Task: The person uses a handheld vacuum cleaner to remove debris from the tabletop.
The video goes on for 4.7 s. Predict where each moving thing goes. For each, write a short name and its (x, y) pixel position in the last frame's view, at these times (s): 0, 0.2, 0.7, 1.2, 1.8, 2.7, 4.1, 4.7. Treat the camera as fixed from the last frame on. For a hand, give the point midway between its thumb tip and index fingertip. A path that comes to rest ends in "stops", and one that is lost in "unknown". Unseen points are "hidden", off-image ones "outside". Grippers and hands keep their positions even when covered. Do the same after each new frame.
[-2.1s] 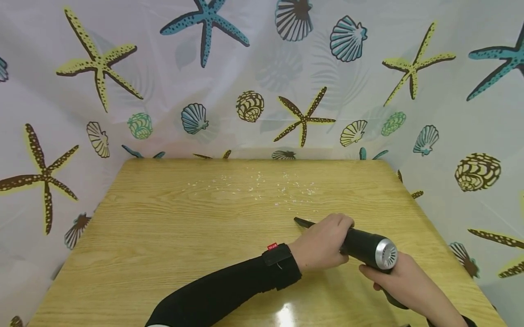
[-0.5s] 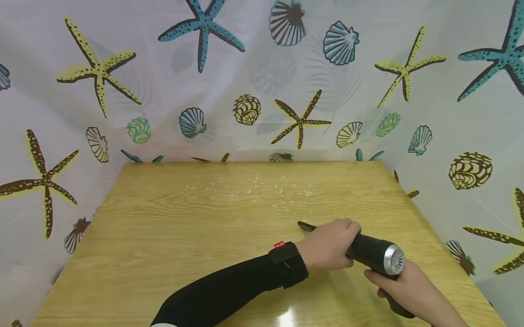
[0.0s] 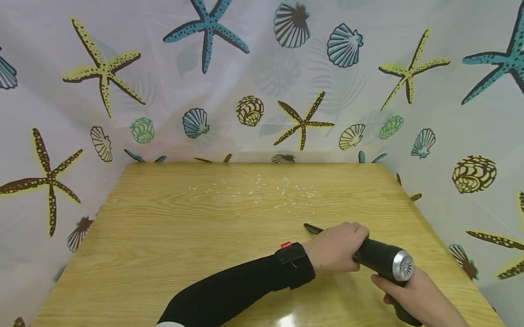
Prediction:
black handheld vacuum cleaner: (374, 255) (374, 256) (376, 256) (376, 250) (376, 242) (374, 236) (354, 229) (356, 227)
left hand: (357, 248) (358, 248) (360, 247) (361, 242) (361, 237) (360, 232) (339, 226) (342, 225)
right hand: (370, 262) (370, 262) (372, 263) (372, 257) (373, 249) (371, 243) (352, 237) (354, 238)

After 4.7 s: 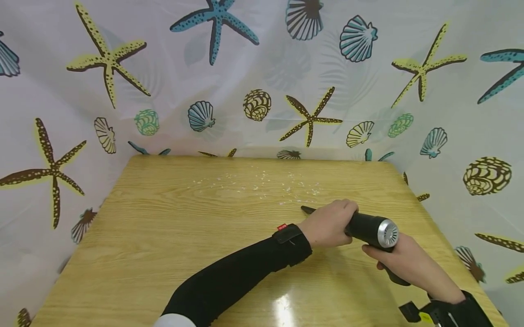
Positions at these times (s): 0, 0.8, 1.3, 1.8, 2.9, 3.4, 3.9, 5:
black handheld vacuum cleaner: (363, 227) (372, 225) (374, 221) (376, 219) (360, 211) (354, 211) stops
left hand: (349, 225) (358, 223) (360, 220) (361, 218) (346, 210) (341, 210) stops
right hand: (361, 238) (370, 235) (373, 232) (374, 228) (360, 219) (356, 219) stops

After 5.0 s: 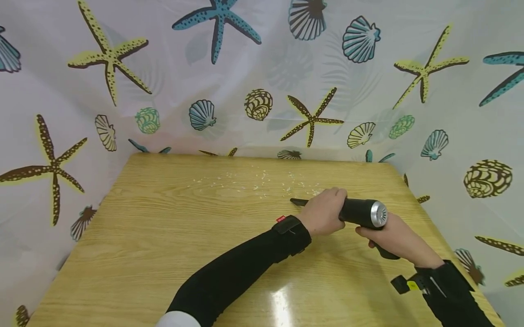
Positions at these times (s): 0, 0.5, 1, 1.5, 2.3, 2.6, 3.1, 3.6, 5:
black handheld vacuum cleaner: (353, 212) (355, 211) (352, 209) (347, 209) (336, 205) (333, 203) (330, 204) (326, 205) (318, 205)
left hand: (340, 210) (342, 210) (339, 208) (335, 207) (324, 203) (320, 202) (317, 202) (314, 203) (307, 204)
right hand: (354, 219) (356, 219) (352, 218) (348, 218) (337, 212) (334, 210) (330, 210) (326, 212) (319, 213)

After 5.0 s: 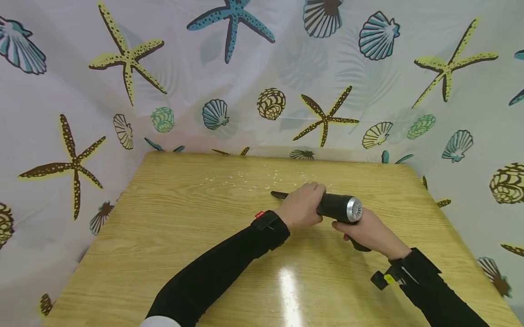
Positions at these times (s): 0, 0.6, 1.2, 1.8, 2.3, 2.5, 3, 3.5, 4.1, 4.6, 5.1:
black handheld vacuum cleaner: (331, 206) (327, 203) (324, 200) (320, 200) (314, 199) (312, 199) (311, 199) (312, 197) (309, 196) (303, 195) (299, 193)
left hand: (319, 205) (316, 201) (314, 200) (310, 199) (304, 198) (302, 198) (301, 198) (303, 197) (299, 196) (294, 195) (291, 194)
right hand: (332, 214) (329, 212) (326, 209) (322, 207) (316, 206) (314, 205) (312, 205) (313, 205) (311, 205) (305, 202) (301, 201)

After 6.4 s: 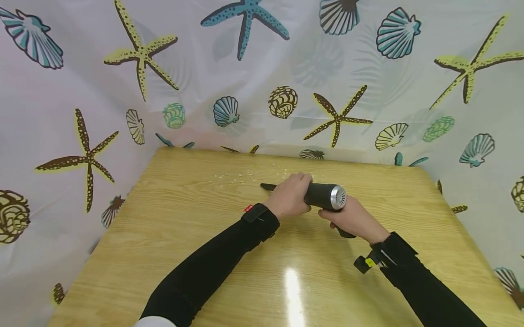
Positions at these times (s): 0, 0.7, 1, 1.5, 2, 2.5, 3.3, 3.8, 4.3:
black handheld vacuum cleaner: (317, 195) (316, 196) (313, 196) (308, 196) (306, 195) (304, 192) (304, 186) (305, 184) (301, 182)
left hand: (308, 195) (306, 195) (305, 195) (301, 195) (301, 194) (299, 192) (299, 187) (298, 184) (295, 183)
right hand: (319, 203) (317, 203) (314, 203) (309, 203) (307, 202) (306, 200) (306, 194) (307, 191) (302, 190)

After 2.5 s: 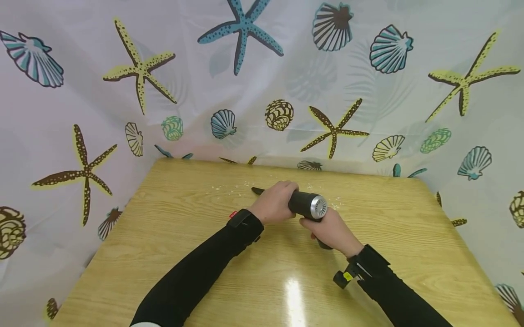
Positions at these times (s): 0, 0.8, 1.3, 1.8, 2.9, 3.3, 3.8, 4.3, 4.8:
black handheld vacuum cleaner: (300, 203) (301, 197) (302, 195) (298, 193) (291, 192) (288, 194) (290, 196) (298, 198) (306, 200)
left hand: (295, 203) (296, 198) (295, 196) (292, 194) (285, 193) (281, 193) (282, 195) (288, 198) (295, 199)
right hand: (302, 212) (302, 205) (303, 202) (299, 201) (292, 201) (289, 200) (290, 203) (298, 205) (306, 208)

